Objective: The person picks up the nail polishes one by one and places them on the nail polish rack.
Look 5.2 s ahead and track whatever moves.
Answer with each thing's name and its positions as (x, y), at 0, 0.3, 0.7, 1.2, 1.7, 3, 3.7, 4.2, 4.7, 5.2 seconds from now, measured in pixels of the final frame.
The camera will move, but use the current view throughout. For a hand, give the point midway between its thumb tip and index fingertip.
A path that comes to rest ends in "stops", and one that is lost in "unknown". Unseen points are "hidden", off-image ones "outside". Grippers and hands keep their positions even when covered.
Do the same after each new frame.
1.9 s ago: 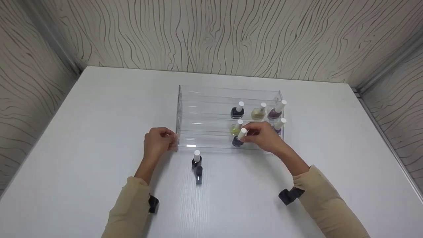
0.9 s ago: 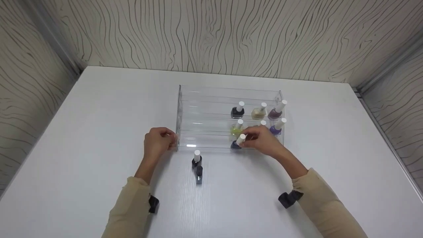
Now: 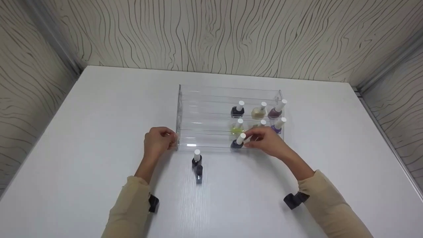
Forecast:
dark brown nail polish with white cap: (197, 159) (197, 159) (197, 159) (197, 159) (197, 159) (197, 159) (197, 159) (198, 159) (202, 157) (211, 150)
right hand: (249, 147) (252, 151) (251, 157) (239, 164) (226, 166) (203, 161) (202, 163) (203, 164) (207, 161) (216, 155)

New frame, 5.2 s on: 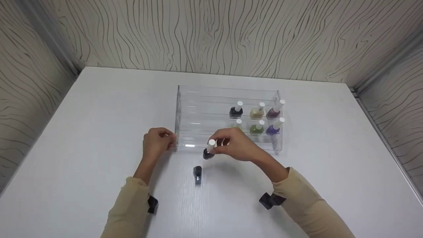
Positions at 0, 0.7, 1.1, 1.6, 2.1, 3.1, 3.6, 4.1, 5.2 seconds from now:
dark brown nail polish with white cap: (210, 150) (234, 136) (250, 130) (260, 131) (262, 137) (259, 141) stops
right hand: (215, 155) (241, 141) (256, 133) (267, 136) (268, 140) (265, 146) (264, 148) (266, 147) (270, 155)

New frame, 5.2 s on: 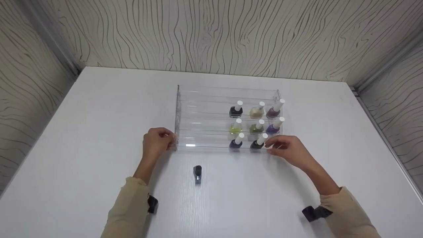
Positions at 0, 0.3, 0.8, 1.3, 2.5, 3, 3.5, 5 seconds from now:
light blue nail polish with black cap: (198, 175) (198, 175) (198, 175) (198, 175) (198, 175) (198, 175) (199, 177) (208, 170)
right hand: (270, 154) (266, 159) (252, 163) (239, 165) (208, 172) (204, 175) (205, 178) (214, 173)

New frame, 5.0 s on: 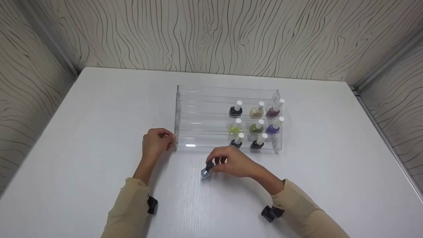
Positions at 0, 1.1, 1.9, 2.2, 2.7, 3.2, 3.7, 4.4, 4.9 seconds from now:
light blue nail polish with black cap: (208, 171) (244, 143) (273, 134) (280, 132) (279, 136) (275, 141) (272, 143) stops
right hand: (214, 173) (253, 147) (282, 137) (288, 136) (286, 140) (282, 144) (280, 148) (280, 149) (286, 147)

